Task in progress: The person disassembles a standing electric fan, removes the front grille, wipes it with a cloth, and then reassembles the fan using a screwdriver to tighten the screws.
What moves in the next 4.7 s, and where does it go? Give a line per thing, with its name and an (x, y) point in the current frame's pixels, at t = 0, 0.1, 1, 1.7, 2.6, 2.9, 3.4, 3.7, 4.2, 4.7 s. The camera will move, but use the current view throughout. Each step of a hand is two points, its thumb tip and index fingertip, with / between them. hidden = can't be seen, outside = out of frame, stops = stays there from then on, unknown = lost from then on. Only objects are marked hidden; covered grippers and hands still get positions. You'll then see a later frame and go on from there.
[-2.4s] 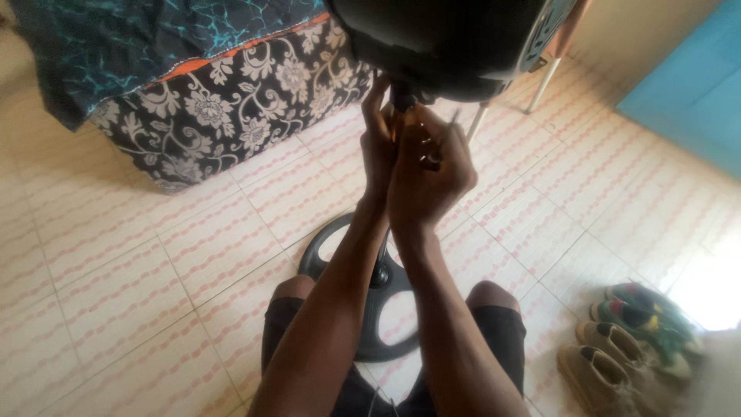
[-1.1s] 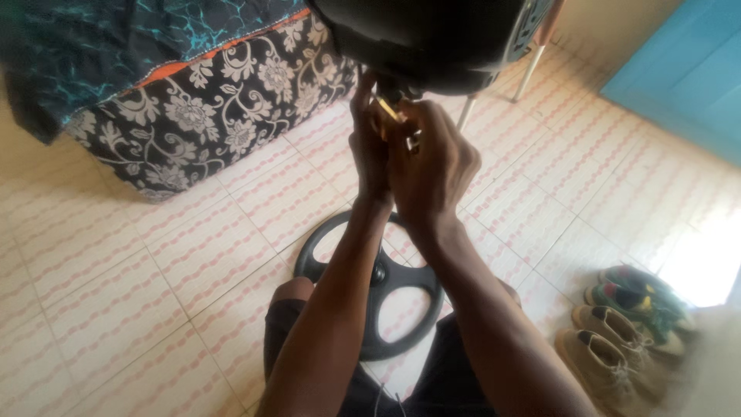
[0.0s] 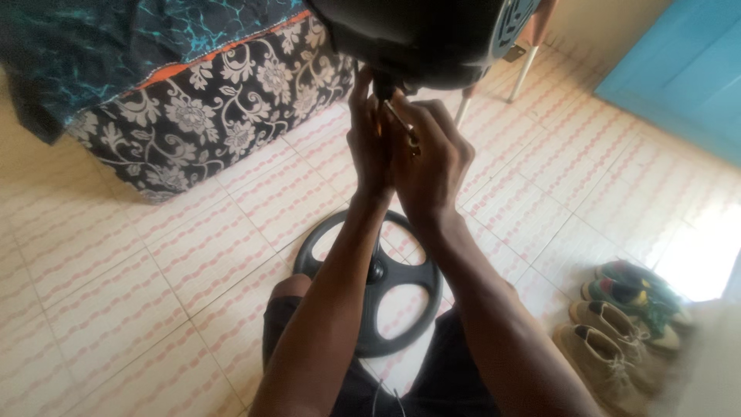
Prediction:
black and yellow screwdriver: (410, 133) (414, 132) (396, 113) hidden (440, 166) (435, 162) (433, 141) (427, 139) (427, 137) (424, 147)
left hand: (391, 104)/(363, 71) (391, 106)/(364, 72) (388, 105)/(368, 72) (390, 106)/(369, 66) (380, 96)/(398, 109) (378, 97)/(395, 104) (375, 90)/(391, 111) stops
right hand: (392, 111)/(396, 101) (393, 106)/(398, 104) (388, 98)/(394, 113) (430, 119)/(423, 145) (442, 175)/(453, 182) (435, 174)/(447, 176) (455, 146)/(474, 169) (451, 152)/(458, 155) (455, 160)/(474, 168) (435, 157)/(448, 164)

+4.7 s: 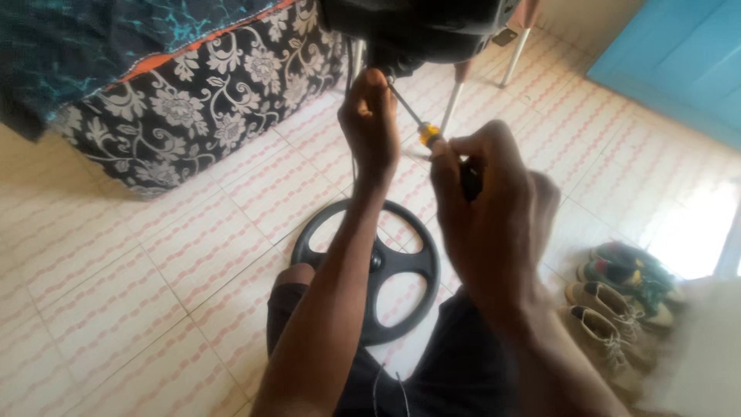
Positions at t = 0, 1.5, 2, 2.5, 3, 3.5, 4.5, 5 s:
black standing fan with motor head and round base: (386, 56) (395, 63) (369, 59) (370, 65) (366, 67) (364, 66) (371, 62) (375, 60)
black and yellow screwdriver: (431, 136) (420, 149) (415, 147) (446, 96) (456, 100) (458, 114) (456, 95) (473, 101)
left hand: (375, 80)/(390, 101) (380, 80)/(403, 102) (366, 78)/(376, 106) (382, 83)/(383, 103) (380, 86)/(382, 103) (349, 91)/(373, 91) (369, 82)/(385, 102) (375, 80)/(386, 100)
right hand: (442, 146)/(455, 153) (441, 131)/(425, 170) (422, 138)/(412, 152) (459, 99)/(454, 105) (461, 100)/(470, 96) (461, 122)/(469, 107) (458, 99)/(454, 104) (466, 104)/(464, 102)

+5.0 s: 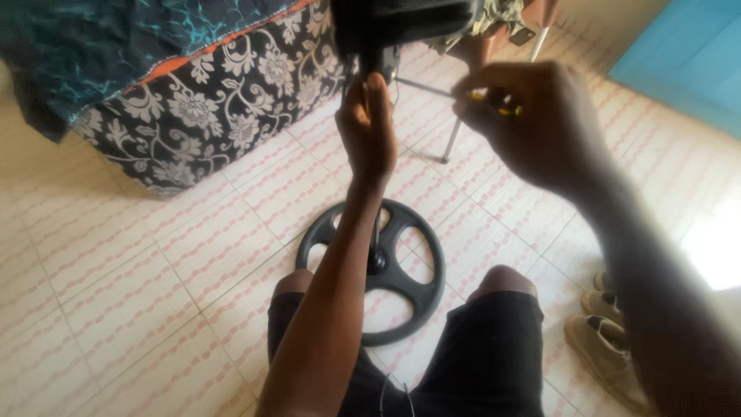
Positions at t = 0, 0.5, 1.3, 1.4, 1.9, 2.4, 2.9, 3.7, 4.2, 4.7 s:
black standing fan with motor head and round base: (376, 58) (368, 38) outside outside (323, 116) (361, 143) (419, 156) stops
black and yellow screwdriver: (475, 97) (462, 125) (442, 274) (435, 274) (377, 247) outside outside hidden hidden hidden
left hand: (375, 78)/(388, 97) (391, 58)/(379, 66) outside outside (202, 34)/(217, 32) outside/(242, 20) outside outside unknown
right hand: (467, 101)/(465, 99) (469, 136)/(458, 139) (426, 277)/(424, 292) (430, 286)/(425, 300) (377, 245)/(371, 255) outside outside unknown

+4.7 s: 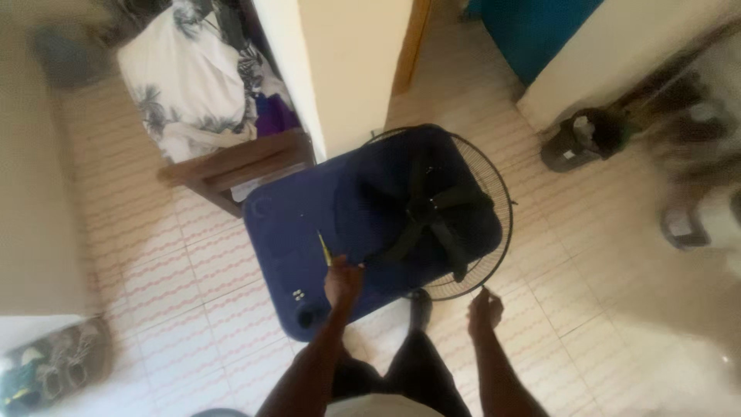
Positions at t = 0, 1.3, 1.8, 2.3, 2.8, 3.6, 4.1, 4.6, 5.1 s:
black and yellow screwdriver: (359, 264) (343, 306) (343, 306) (343, 306) (343, 306) (343, 306) (343, 306) (343, 306) hidden
round wire fan grille with open center ring: (424, 213) (414, 237) (385, 286) (311, 323) (312, 339) outside outside outside outside
black five-blade fan propeller: (421, 210) (413, 234) (383, 282) (446, 200) (458, 200) (438, 198) (438, 198) hidden hidden
left hand: (360, 264)/(343, 258) (341, 306)/(360, 299) (329, 390)/(345, 367) outside outside outside outside outside outside
right hand: (484, 286)/(479, 292) (517, 246)/(524, 238) (424, 293)/(426, 285) (469, 243)/(469, 242) (477, 236)/(478, 233) (371, 312)/(362, 335) outside outside outside

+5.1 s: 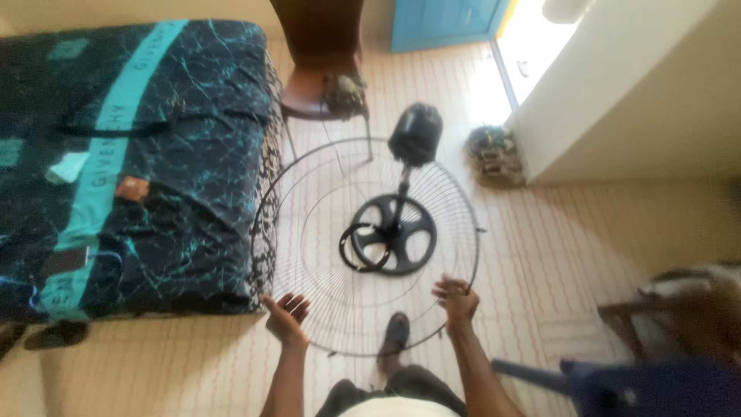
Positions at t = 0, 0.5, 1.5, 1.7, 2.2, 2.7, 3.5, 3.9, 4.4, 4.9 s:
round wire fan grille with open center ring: (365, 247) (305, 209) (284, 96) (274, 85) (279, 86) (280, 82) (329, 41) (336, 53) (341, 56) (343, 60)
crumpled olive patterned cloth: (344, 94) (344, 94) (344, 94) (344, 94) (356, 91) (352, 98) (336, 66) (296, 81) (314, 76) (349, 68)
left hand: (262, 298)/(291, 297) (243, 273)/(258, 276) (242, 127)/(244, 123) (239, 121)/(240, 118) (234, 106)/(241, 108) (240, 102)/(246, 97) (274, 57)/(282, 58) (265, 54)/(284, 59) (275, 38)/(299, 52) (271, 47)/(296, 58)
right hand: (448, 278)/(447, 283) (377, 203)/(381, 208) (352, 113)/(344, 128) (353, 101)/(354, 114) (345, 103)/(348, 83) (361, 75)/(363, 78) (327, 58)/(335, 50) (281, 69)/(290, 62) (305, 60)/(310, 62) (335, 44)/(338, 56)

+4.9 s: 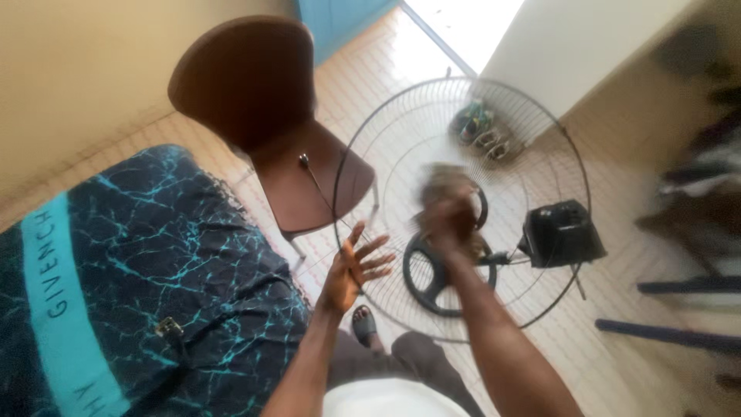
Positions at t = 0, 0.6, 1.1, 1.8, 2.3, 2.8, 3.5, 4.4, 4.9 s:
round wire fan grille with open center ring: (461, 206) (466, 222) (506, 249) (481, 223) (480, 210) (450, 212) (397, 225) (444, 284) (463, 290)
crumpled olive patterned cloth: (448, 197) (575, 218) (444, 242) (452, 332) (538, 246) (517, 245) (504, 279) (480, 267) (495, 308)
left hand: (343, 243)/(364, 222) (339, 269)/(362, 242) (401, 310)/(398, 259) (372, 281)/(374, 257) (388, 309)/(367, 259) (377, 273)/(388, 255) (292, 282)/(299, 255) (342, 286)/(370, 254) (357, 282)/(388, 256)
right hand: (432, 188)/(435, 195) (558, 188)/(575, 194) (422, 229)/(438, 203) (423, 320)/(428, 320) (519, 212)/(515, 197) (504, 214)/(485, 197) (503, 248)/(488, 243) (442, 250)/(438, 247) (443, 280)/(437, 265)

